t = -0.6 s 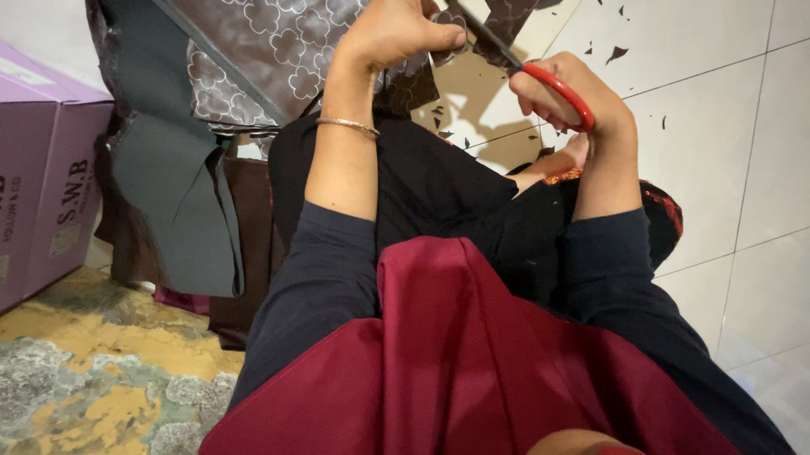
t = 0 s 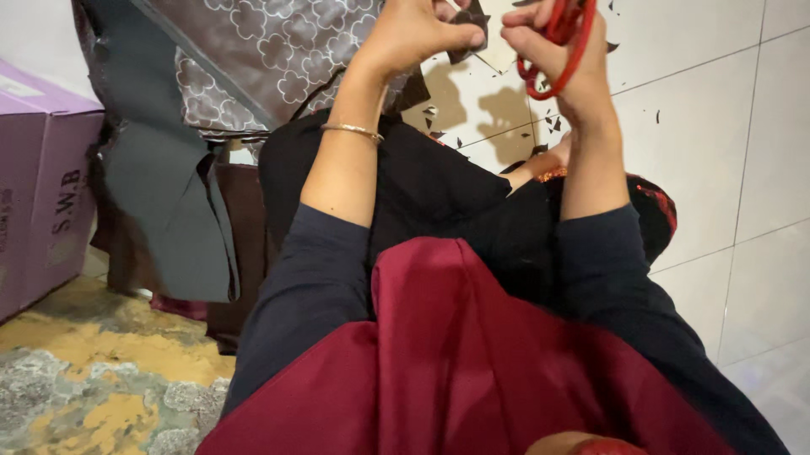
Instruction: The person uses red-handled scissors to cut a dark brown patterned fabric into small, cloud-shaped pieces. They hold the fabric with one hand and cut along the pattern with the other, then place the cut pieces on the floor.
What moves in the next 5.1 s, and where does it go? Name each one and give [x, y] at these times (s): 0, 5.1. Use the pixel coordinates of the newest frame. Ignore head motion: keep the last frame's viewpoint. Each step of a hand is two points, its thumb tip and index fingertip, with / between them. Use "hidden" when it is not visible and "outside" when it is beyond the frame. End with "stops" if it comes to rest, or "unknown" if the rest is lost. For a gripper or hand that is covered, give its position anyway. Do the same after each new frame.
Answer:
red-handled scissors: [559, 32] [494, 49]
right hand: [516, 35]/[541, 26] [474, 64]/[502, 80]

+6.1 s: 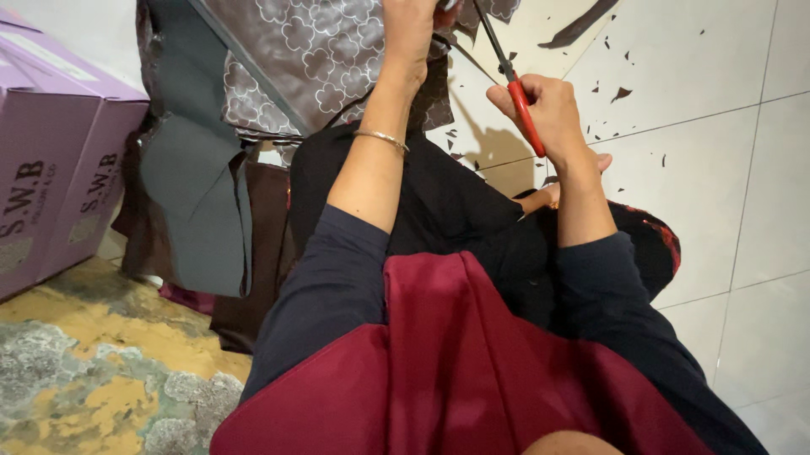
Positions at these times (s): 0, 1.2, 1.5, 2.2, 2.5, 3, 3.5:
red-handled scissors: [511, 78] [507, 88] [516, 83] [530, 84] [524, 81] stops
small brown patterned fabric piece: hidden [433, 7] [449, 7] [466, 16] outside outside outside
right hand: [492, 92]/[521, 110] [487, 102]/[519, 117] [496, 100]/[523, 116] [509, 102]/[529, 119] [507, 98]/[522, 113] [502, 98]/[534, 118] [500, 96]/[533, 118]

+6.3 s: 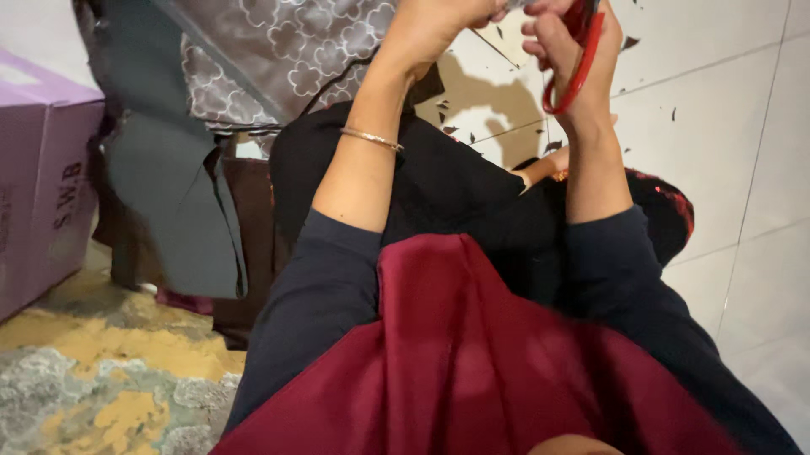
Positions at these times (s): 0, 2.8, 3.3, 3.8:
red-handled scissors: [578, 44] [529, 43] [542, 40] [583, 40]
right hand: [546, 19]/[548, 21] [501, 68]/[552, 77] [517, 62]/[556, 68] [544, 11]/[558, 18]

